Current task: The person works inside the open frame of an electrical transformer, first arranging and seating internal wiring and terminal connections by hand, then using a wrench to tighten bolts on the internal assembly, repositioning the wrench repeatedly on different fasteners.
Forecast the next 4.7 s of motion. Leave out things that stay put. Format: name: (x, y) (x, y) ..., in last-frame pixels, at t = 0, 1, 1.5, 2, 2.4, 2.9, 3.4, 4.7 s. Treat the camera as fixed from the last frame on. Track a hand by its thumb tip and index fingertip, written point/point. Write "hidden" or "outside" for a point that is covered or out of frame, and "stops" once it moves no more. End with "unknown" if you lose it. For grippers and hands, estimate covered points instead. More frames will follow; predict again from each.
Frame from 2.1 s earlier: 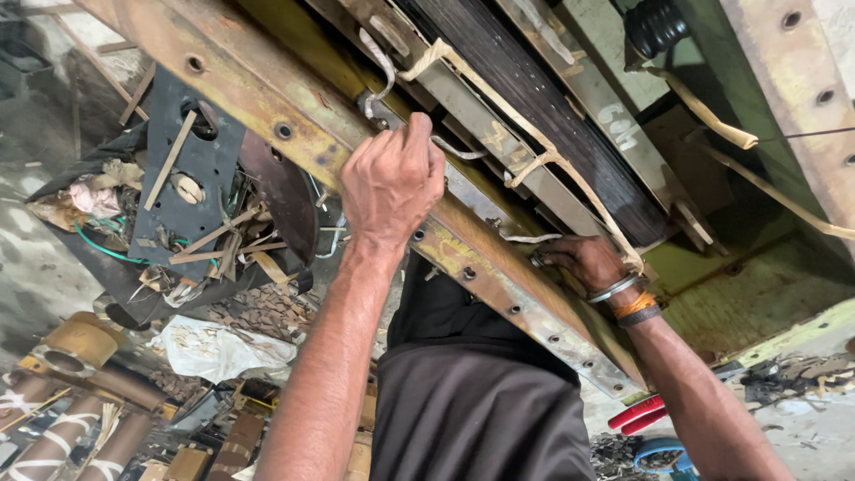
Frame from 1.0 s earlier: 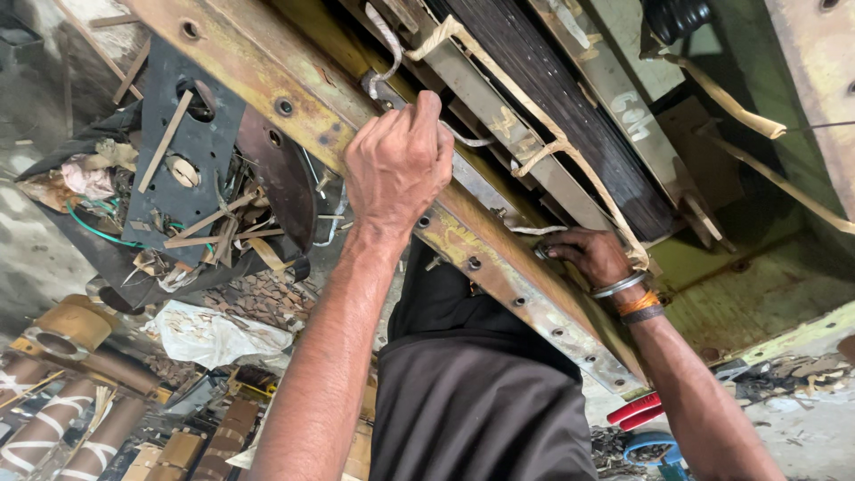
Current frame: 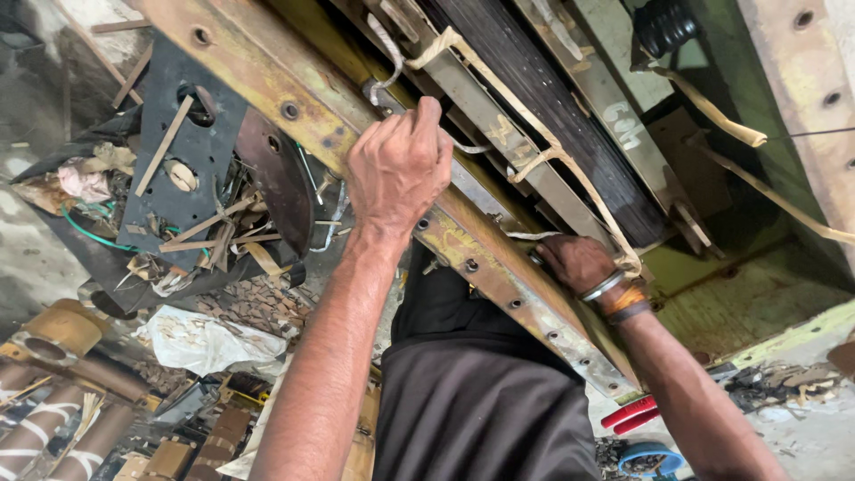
left hand: (430, 126)/(428, 114) (424, 125)/(422, 123) (422, 124)/(420, 120) (417, 124)/(417, 120) (420, 125)/(416, 125) (427, 138)/(423, 130) (524, 246)/(509, 253) (486, 253)/(493, 252)
right hand: (542, 249)/(545, 246) (537, 246)/(538, 244) (535, 250)/(533, 252) (535, 252)/(532, 258) (534, 255)/(536, 252) (602, 278)/(605, 260) (575, 287)/(578, 263) (510, 276)/(512, 283)

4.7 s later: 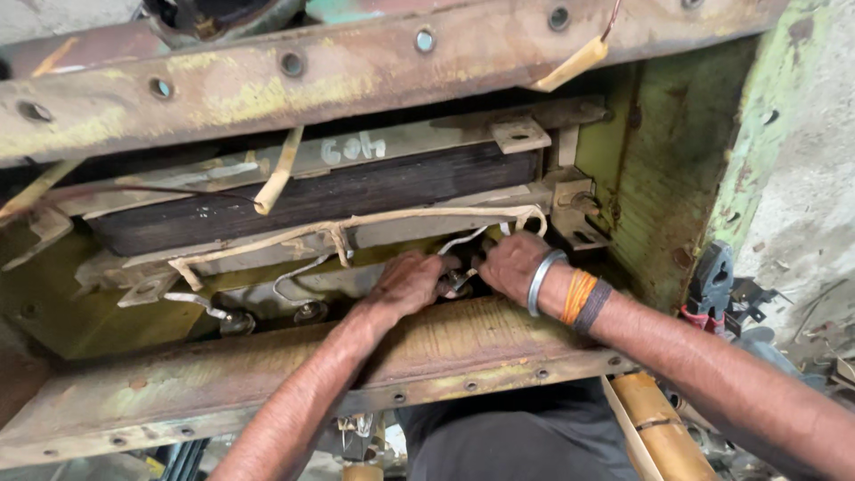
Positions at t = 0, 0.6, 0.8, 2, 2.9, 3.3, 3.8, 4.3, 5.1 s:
left hand: (439, 286)/(449, 275) (438, 286)/(447, 284) (453, 296)/(453, 294) (472, 306)/(470, 301) (443, 296)/(446, 290) (440, 286)/(441, 281) (447, 283)/(436, 285) (446, 281)/(441, 273) (427, 278)/(431, 274)
right hand: (492, 272)/(503, 274) (509, 272)/(504, 252) (502, 281)/(504, 263) (511, 285)/(505, 272) (493, 268)/(487, 254) (491, 262)/(488, 250) (488, 261)/(477, 248) (491, 257)/(473, 243) (483, 243)/(470, 232)

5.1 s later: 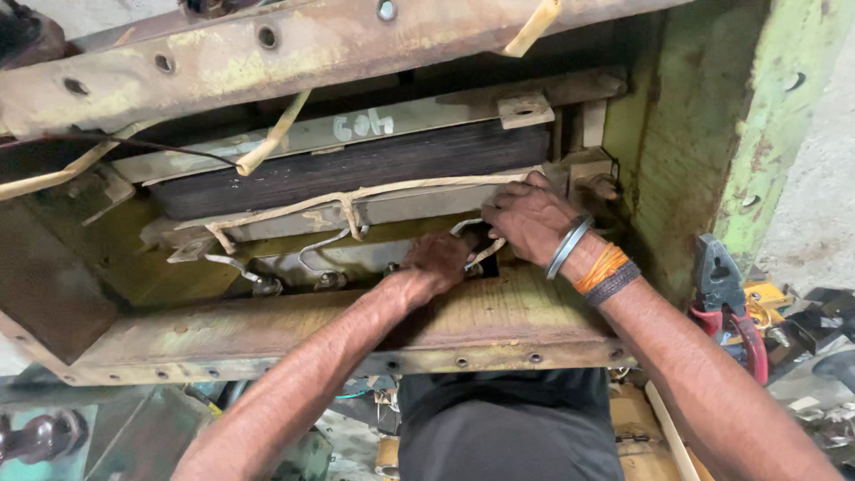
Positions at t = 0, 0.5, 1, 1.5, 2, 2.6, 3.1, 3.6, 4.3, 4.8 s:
steel socket wrench: hidden hidden hidden hidden (377, 267) (521, 419) (551, 270) (549, 270) (547, 249) (452, 285)
left hand: (450, 261)/(455, 257) (391, 240)/(378, 248) (358, 370)/(356, 359) (369, 329)/(368, 321) (316, 353)/(257, 362) (399, 366)/(417, 388) (478, 244)/(491, 222) (446, 263)/(482, 231) (455, 259)/(483, 235) (453, 260)/(482, 239)
right hand: (502, 227)/(490, 216) (487, 220)/(481, 196) (522, 372)/(517, 363) (437, 265)/(461, 248) (437, 298)/(456, 293) (652, 436)/(650, 403) (606, 290)/(613, 291) (607, 277)/(621, 288) (598, 242)/(600, 238) (393, 347)/(420, 316)

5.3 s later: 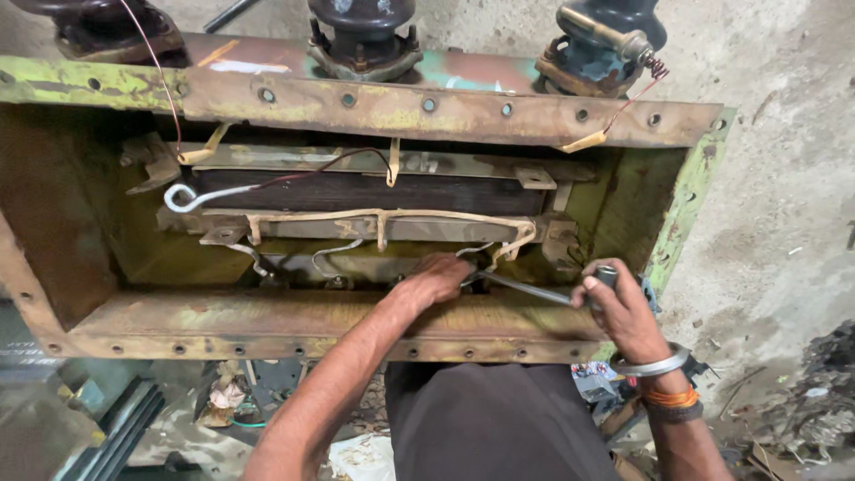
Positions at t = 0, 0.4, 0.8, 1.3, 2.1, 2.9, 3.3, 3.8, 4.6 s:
steel socket wrench: (532, 289) (528, 292) (460, 303) (546, 266) hidden hidden (429, 247) (527, 282) (496, 279)
left hand: (449, 283)/(457, 280) (444, 285)/(453, 279) (445, 286)/(463, 268) (475, 353)/(463, 339) (301, 298)/(292, 290) (437, 294)/(435, 288) (386, 265)/(383, 247) (580, 344)/(571, 321) (493, 307)/(490, 288)
right hand: (584, 277)/(582, 273) (586, 289)/(591, 287) (445, 335)/(461, 310) (470, 213)/(490, 201) (475, 254)/(497, 238) (478, 248)/(483, 259) (477, 259)/(496, 254) (483, 268)/(499, 270) (505, 273)/(498, 257)

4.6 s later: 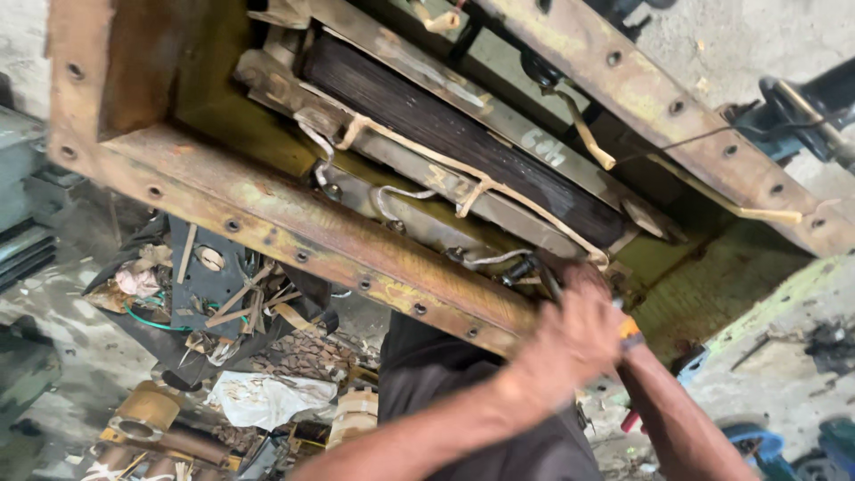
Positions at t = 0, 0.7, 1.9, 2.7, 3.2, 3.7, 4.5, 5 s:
steel socket wrench: (556, 293) (460, 241) (554, 290) (565, 301) (505, 260) (475, 221) (553, 289) (463, 224)
left hand: (577, 322)/(587, 304) (404, 237)/(409, 234) (592, 327)/(592, 313) (603, 360)/(602, 348) (478, 265)/(472, 260) (417, 206)/(425, 195) (587, 326)/(582, 321) (396, 203)/(399, 198)
right hand: (545, 288)/(542, 269) (512, 261)/(514, 249) (534, 266)/(526, 250) (533, 268)/(529, 253) (524, 260)/(526, 253) (521, 251)/(533, 241) (523, 264)/(527, 256) (509, 259)/(523, 248)

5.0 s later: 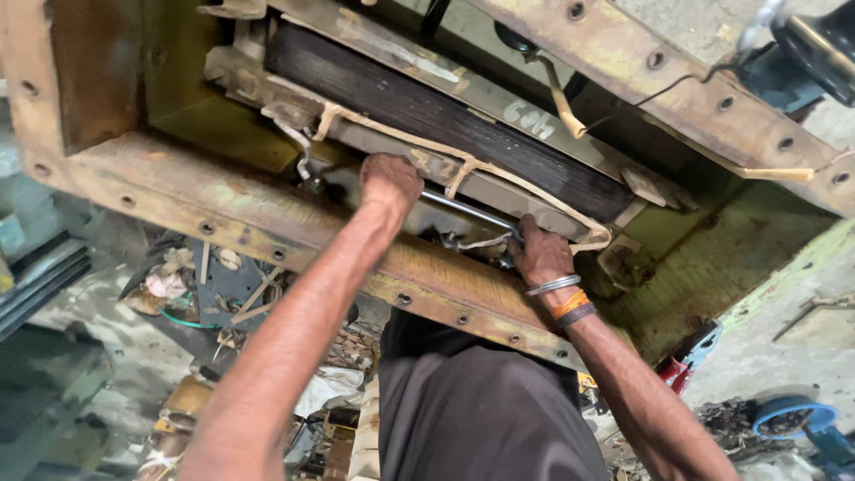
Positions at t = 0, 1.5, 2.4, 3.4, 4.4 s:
steel socket wrench: (457, 207) (554, 278) (557, 282) (476, 193) (523, 252)
left hand: (386, 191)/(389, 185) (580, 330)/(580, 314) (587, 340)/(585, 323) (421, 182)/(423, 170) (546, 287)/(542, 281)
right hand: (509, 240)/(523, 227) (526, 249)/(533, 239) (523, 243)/(529, 227) (529, 223)/(543, 214) (527, 252)/(526, 225)

